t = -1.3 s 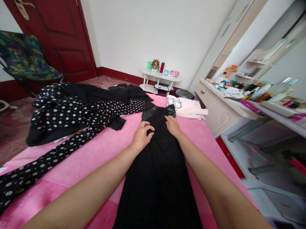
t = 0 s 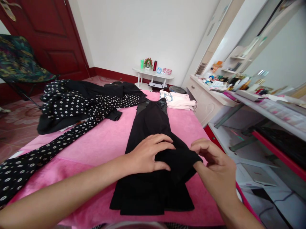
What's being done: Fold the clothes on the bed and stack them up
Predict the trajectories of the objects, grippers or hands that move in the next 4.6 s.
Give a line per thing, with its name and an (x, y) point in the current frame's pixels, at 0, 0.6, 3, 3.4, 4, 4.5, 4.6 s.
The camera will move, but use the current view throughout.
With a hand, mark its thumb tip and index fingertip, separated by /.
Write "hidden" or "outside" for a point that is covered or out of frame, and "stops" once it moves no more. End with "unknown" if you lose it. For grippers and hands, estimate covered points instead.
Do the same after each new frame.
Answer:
black top with leather and lace panels: (154, 156) (152, 152) (152, 124) (153, 127) (163, 100) (157, 121) (158, 122)
left hand: (171, 170)/(178, 149) (166, 159)/(169, 154) (141, 116)/(139, 113) (143, 111)/(136, 103) (137, 105)/(146, 97) (154, 110)/(158, 104) (157, 116)/(157, 106)
right hand: (188, 155)/(189, 155) (178, 146)/(178, 148) (165, 116)/(167, 118) (162, 113)/(165, 112) unknown

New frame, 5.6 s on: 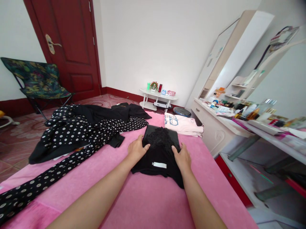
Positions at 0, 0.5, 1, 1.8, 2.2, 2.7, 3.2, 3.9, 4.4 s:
black top with leather and lace panels: (160, 153) (168, 153) (167, 154) (179, 122) (181, 119) (184, 120) (183, 123) (181, 120) (184, 122)
left hand: (148, 144)/(144, 135) (168, 150)/(172, 145) (156, 141)/(159, 148) (151, 139)/(154, 146) (154, 140)/(156, 148) (156, 143)/(156, 150) stops
right hand: (174, 146)/(182, 143) (167, 139)/(171, 136) (161, 148)/(169, 138) (186, 126)/(183, 123) (187, 126)/(182, 119) (167, 121)/(170, 116) (171, 127)/(171, 118) (184, 127)/(184, 122) (165, 125)/(169, 120)

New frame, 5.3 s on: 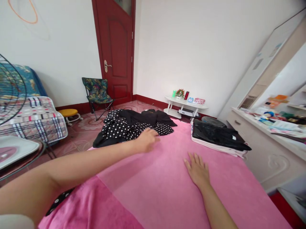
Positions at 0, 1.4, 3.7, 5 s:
black dress with polka-dot sleeves: (134, 125) (174, 155) (151, 189) (196, 214)
left hand: (148, 142)/(156, 135) (186, 166)/(183, 155) (165, 170)/(166, 166) (152, 177)/(164, 173)
right hand: (186, 161)/(190, 153) (218, 159)/(211, 156) outside (238, 209)/(226, 187)

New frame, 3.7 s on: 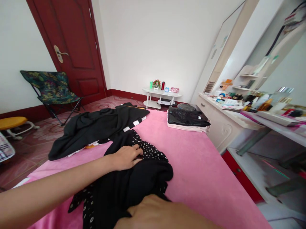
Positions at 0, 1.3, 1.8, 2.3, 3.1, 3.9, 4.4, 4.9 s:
black dress with polka-dot sleeves: (131, 181) (170, 188) (173, 169) (157, 146) (156, 143) (153, 134) (164, 153) (150, 178)
left hand: (141, 160)/(143, 156) (128, 171)/(140, 163) (113, 111)/(111, 109) (129, 196)/(142, 169) (126, 174)/(141, 167) (127, 146)/(135, 144) (102, 144)/(113, 136) outside/(111, 215)
right hand: outside (199, 173)/(192, 158) unknown

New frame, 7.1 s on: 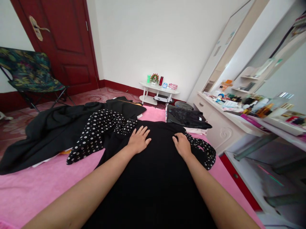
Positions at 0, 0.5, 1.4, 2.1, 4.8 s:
black dress with polka-dot sleeves: (155, 172) (154, 166) (149, 167) (150, 172) (143, 222)
left hand: (151, 138)/(151, 130) (148, 131)/(149, 126) (148, 129)/(145, 125) (148, 139)/(146, 136) unknown
right hand: (174, 135)/(174, 134) (170, 131)/(174, 128) (168, 154)/(166, 149) (172, 152)/(173, 153) outside

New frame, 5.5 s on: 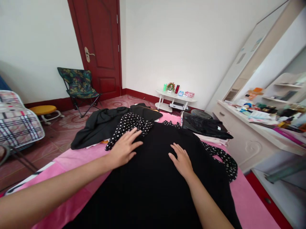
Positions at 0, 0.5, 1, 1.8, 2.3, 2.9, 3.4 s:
black dress with polka-dot sleeves: (160, 175) hidden hidden (155, 198) (183, 199) (175, 177) (171, 172)
right hand: (170, 153)/(170, 145) (177, 149)/(174, 146) (164, 163)/(161, 164) (165, 142)/(168, 138) (182, 125)/(182, 125) (181, 133)/(179, 129) (172, 130)/(173, 129)

